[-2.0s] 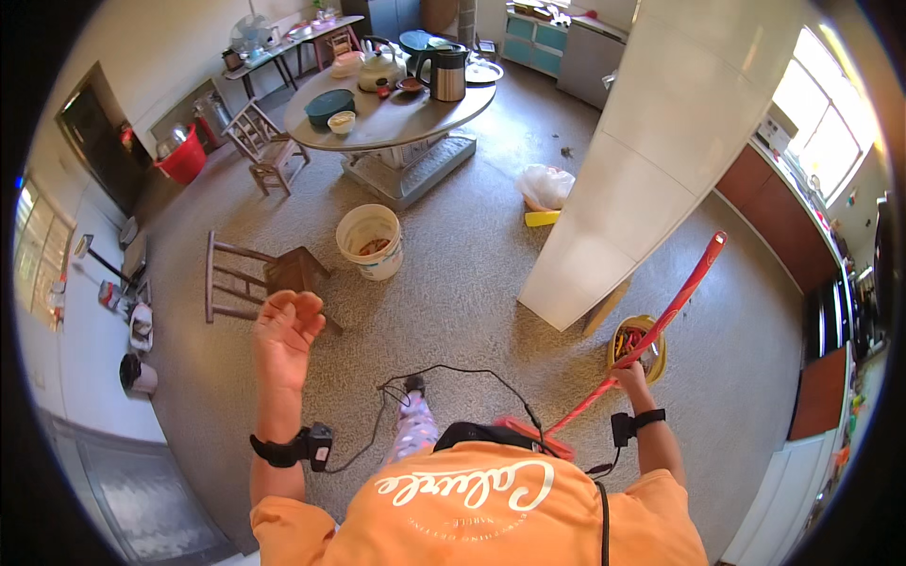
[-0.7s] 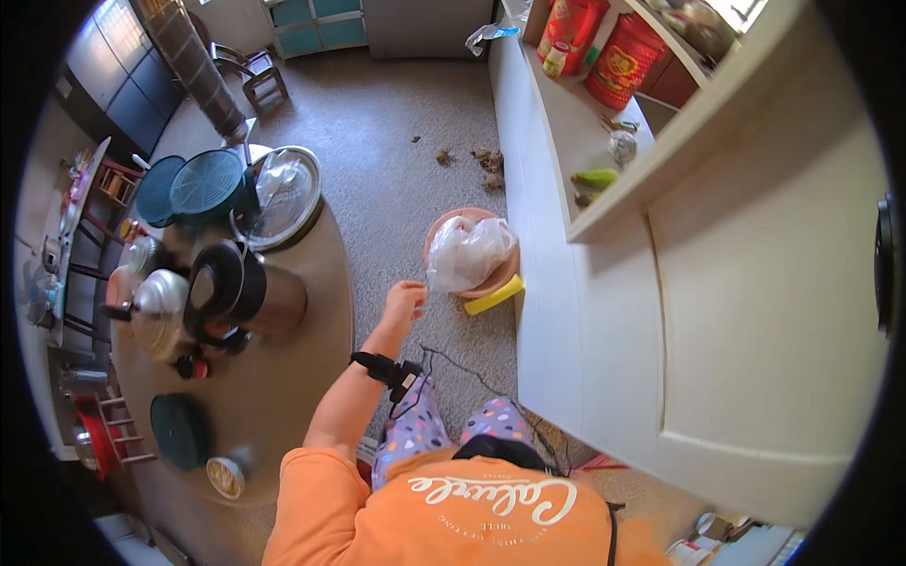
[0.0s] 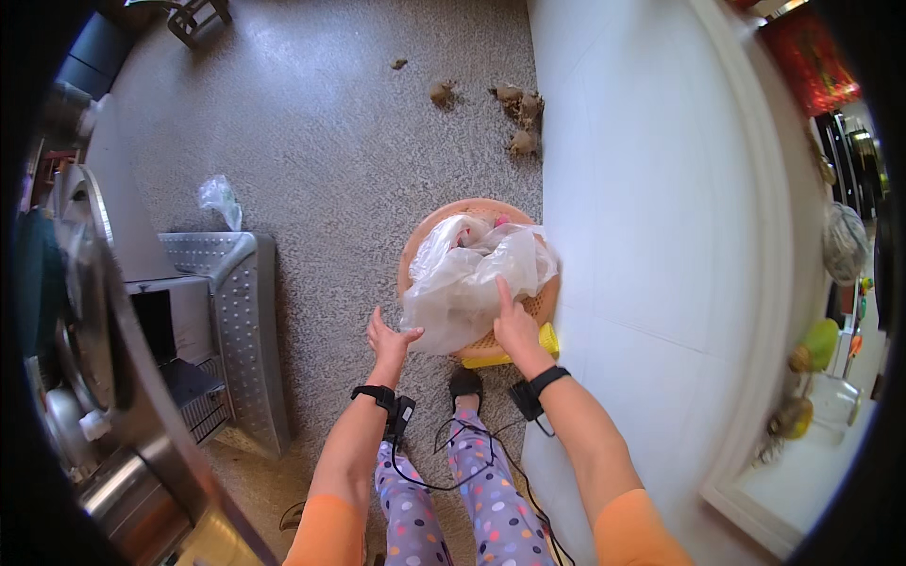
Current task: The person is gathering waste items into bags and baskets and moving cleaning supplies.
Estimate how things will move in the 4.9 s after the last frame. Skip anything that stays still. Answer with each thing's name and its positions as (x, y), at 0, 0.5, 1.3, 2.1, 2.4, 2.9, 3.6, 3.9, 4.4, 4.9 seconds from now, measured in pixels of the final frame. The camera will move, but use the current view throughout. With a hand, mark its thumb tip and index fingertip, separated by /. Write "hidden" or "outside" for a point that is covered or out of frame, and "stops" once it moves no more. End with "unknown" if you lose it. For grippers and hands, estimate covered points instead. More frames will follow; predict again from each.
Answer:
large translucent plastic bag: (474, 287) (486, 335) (452, 346) (347, 439) (381, 461) (391, 525) outside outside outside outside
left hand: (417, 330)/(376, 310) (424, 413)/(421, 410) (437, 361)/(425, 343) (328, 439)/(332, 422) (294, 423)/(298, 405) (313, 469)/(267, 446) (373, 516)/(372, 503) (457, 550)/(448, 538) outside outside
right hand: (503, 318)/(505, 281) (541, 342)/(546, 331) (501, 404)/(496, 380) (455, 488)/(443, 468) (540, 479)/(529, 461) (530, 546)/(513, 541) outside outside outside outside

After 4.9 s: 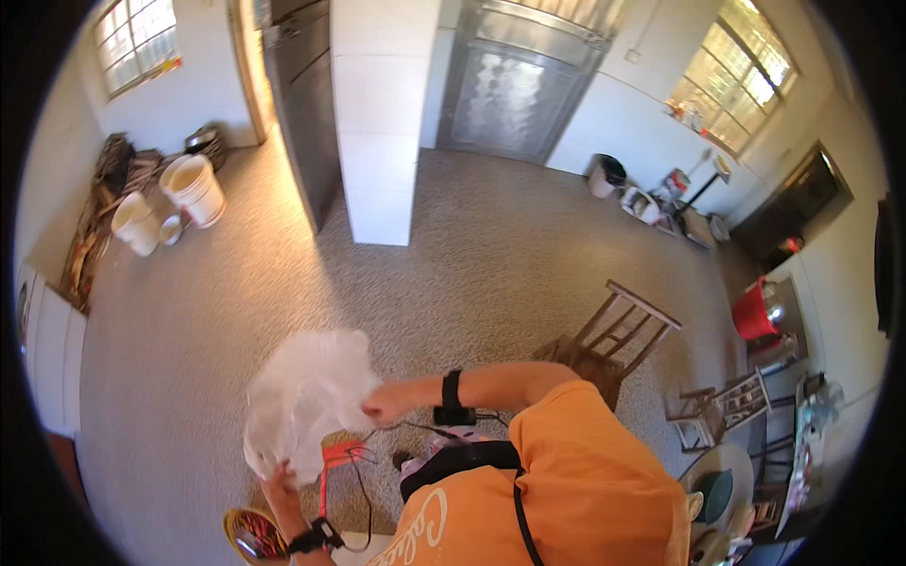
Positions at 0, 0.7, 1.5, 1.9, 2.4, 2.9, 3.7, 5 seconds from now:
large translucent plastic bag: (309, 400) (409, 270) (229, 187) (226, 157) (247, 116) (303, 72) (330, 32) (284, 32)
left hand: (280, 465)/(267, 451) (322, 248)/(319, 239) (181, 221)/(164, 211) (177, 179)/(167, 162) (226, 114)/(224, 102) (284, 66)/(286, 57) (313, 24)/(318, 13) (266, 40)/(269, 38)
right hand: (378, 417)/(377, 410) (497, 274)/(492, 253) (288, 150)/(299, 126) (283, 153)/(281, 141) (287, 113)/(299, 100) (334, 73)/(353, 66) (362, 27)/(362, 29) (291, 23)/(286, 22)

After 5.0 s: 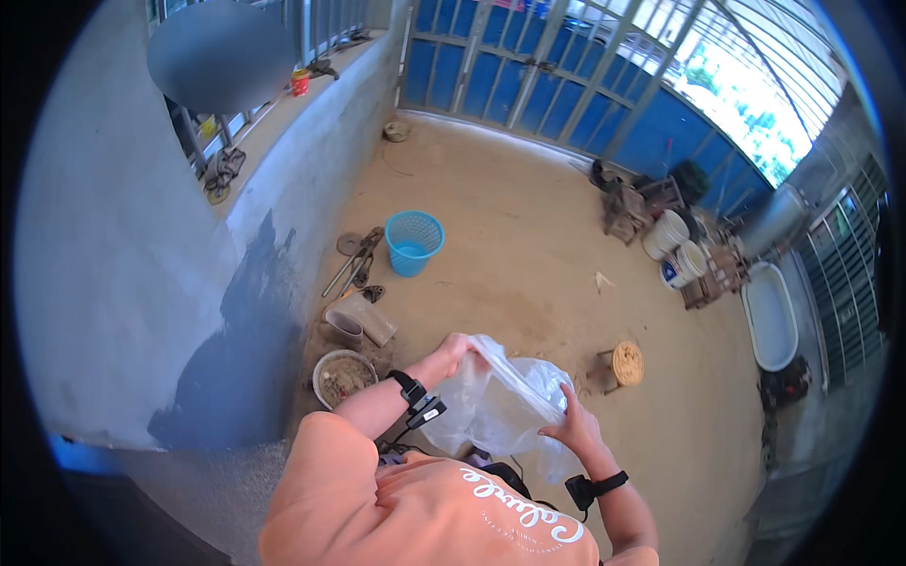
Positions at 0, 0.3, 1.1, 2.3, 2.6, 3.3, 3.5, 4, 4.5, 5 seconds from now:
large translucent plastic bag: (503, 405) (535, 358) (430, 232) (412, 242) (421, 253) (406, 208) (399, 203) (390, 299) (497, 525) outside
blue plastic wastebasket: (413, 242) (413, 242) (413, 242) (413, 242) (415, 243) (404, 205) (402, 186) (407, 293) (506, 535) outside
left hand: (475, 340)/(487, 348) (532, 330)/(535, 331) (420, 247)/(406, 236) (381, 245)/(379, 250) (386, 258)/(378, 262) (389, 235)/(381, 234) (383, 244)/(372, 247) (441, 343)/(432, 358) (542, 520)/(538, 534) outside
right hand: (550, 419)/(560, 394) (603, 353)/(603, 346) (446, 228)/(441, 228) (422, 214)/(417, 213) (423, 224)/(420, 233) (411, 198)/(398, 195) (393, 164)/(383, 156) (388, 201)/(370, 193) (448, 432)/(455, 447) outside

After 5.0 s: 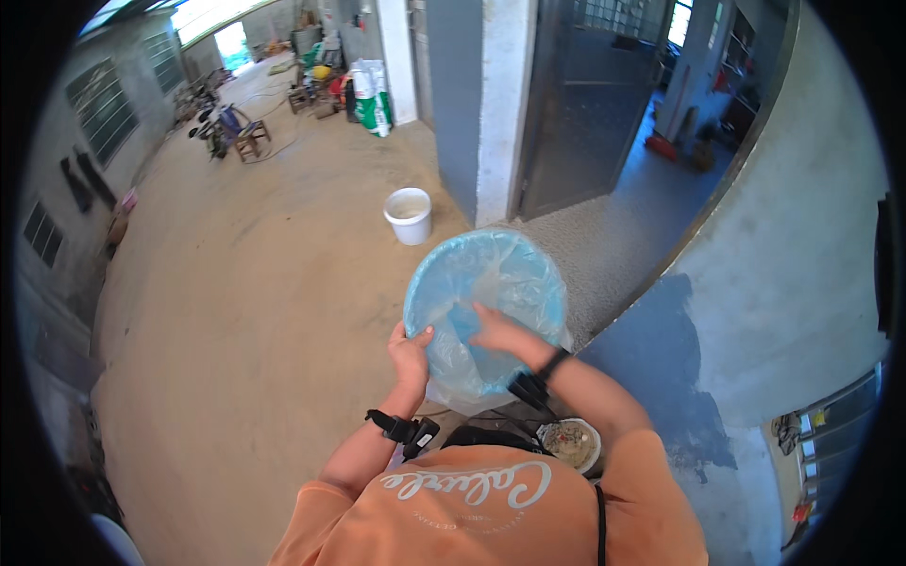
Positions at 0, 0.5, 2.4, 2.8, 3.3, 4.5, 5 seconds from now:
large translucent plastic bag: (488, 320) (535, 223) (685, 134) (630, 112) (600, 113) (513, 86) (479, 80)
blue plastic wastebasket: (484, 313) (522, 181) (683, 115) (634, 98) (611, 99) (531, 66) (491, 58)
left hand: (431, 328)/(422, 316) (488, 208)/(487, 202) (666, 127)/(665, 129) (622, 115)/(617, 114) (603, 125)/(597, 123) (530, 95)/(523, 96) (492, 86)/(485, 87)
right hand: (474, 336)/(477, 300) (513, 236)/(515, 215) (713, 176)/(713, 182) (707, 157)/(706, 161) (702, 169)/(701, 170) (621, 104)/(621, 105) (578, 81)/(577, 84)

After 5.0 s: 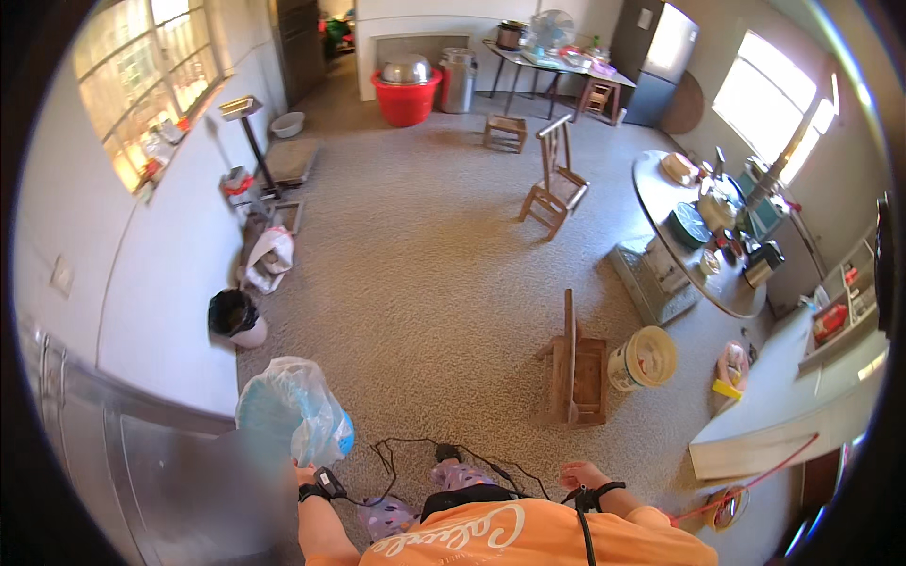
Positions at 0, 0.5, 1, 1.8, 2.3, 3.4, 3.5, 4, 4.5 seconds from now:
large translucent plastic bag: (294, 412) (288, 359) (281, 375) hidden hidden hidden hidden hidden hidden
blue plastic wastebasket: (290, 422) (299, 393) (295, 415) hidden hidden (255, 367) stops
left hand: (308, 464)/(294, 457) (283, 413)/(280, 404) (279, 413)/(283, 420) (512, 278)/(516, 276) (669, 355)/(671, 354) (660, 430)/(643, 436) (686, 420)/(667, 426) (723, 375)/(705, 381) (726, 364)/(718, 371)
right hand: (567, 469)/(564, 466) outside outside outside outside (705, 483)/(701, 480) (711, 478)/(709, 476) (737, 410)/(734, 409) (729, 401)/(726, 402)

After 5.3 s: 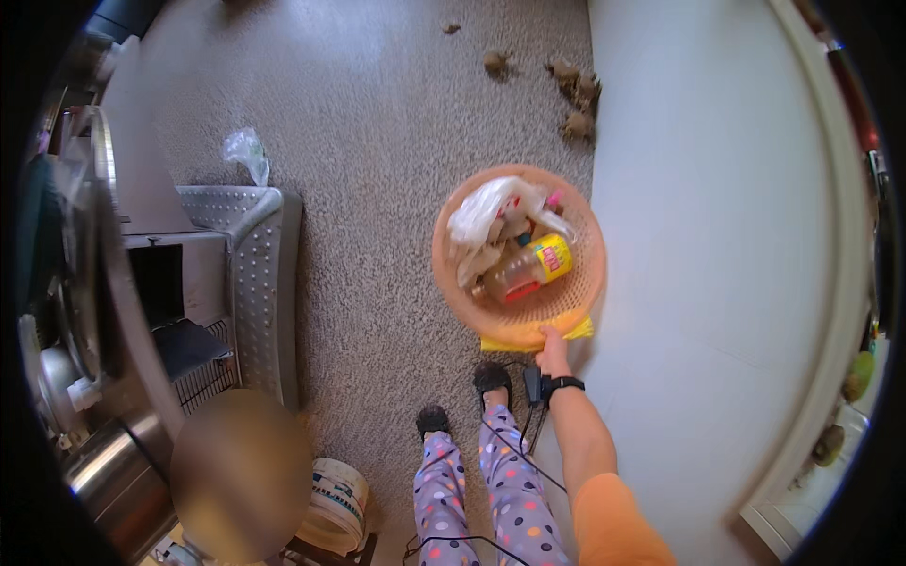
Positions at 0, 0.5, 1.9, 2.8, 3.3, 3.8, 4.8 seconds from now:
round pink perforated basket: (518, 256) (458, 461) hidden outside outside outside outside
yellow foam sheet: (537, 338) (609, 479) hidden hidden hidden hidden outside
small white bag with red print: (488, 212) (488, 212) (488, 212) hidden outside outside outside
left hand: outside outside/(333, 538) outside outside outside outside outside
right hand: (543, 325)/(550, 318) (586, 452)/(587, 428) unknown

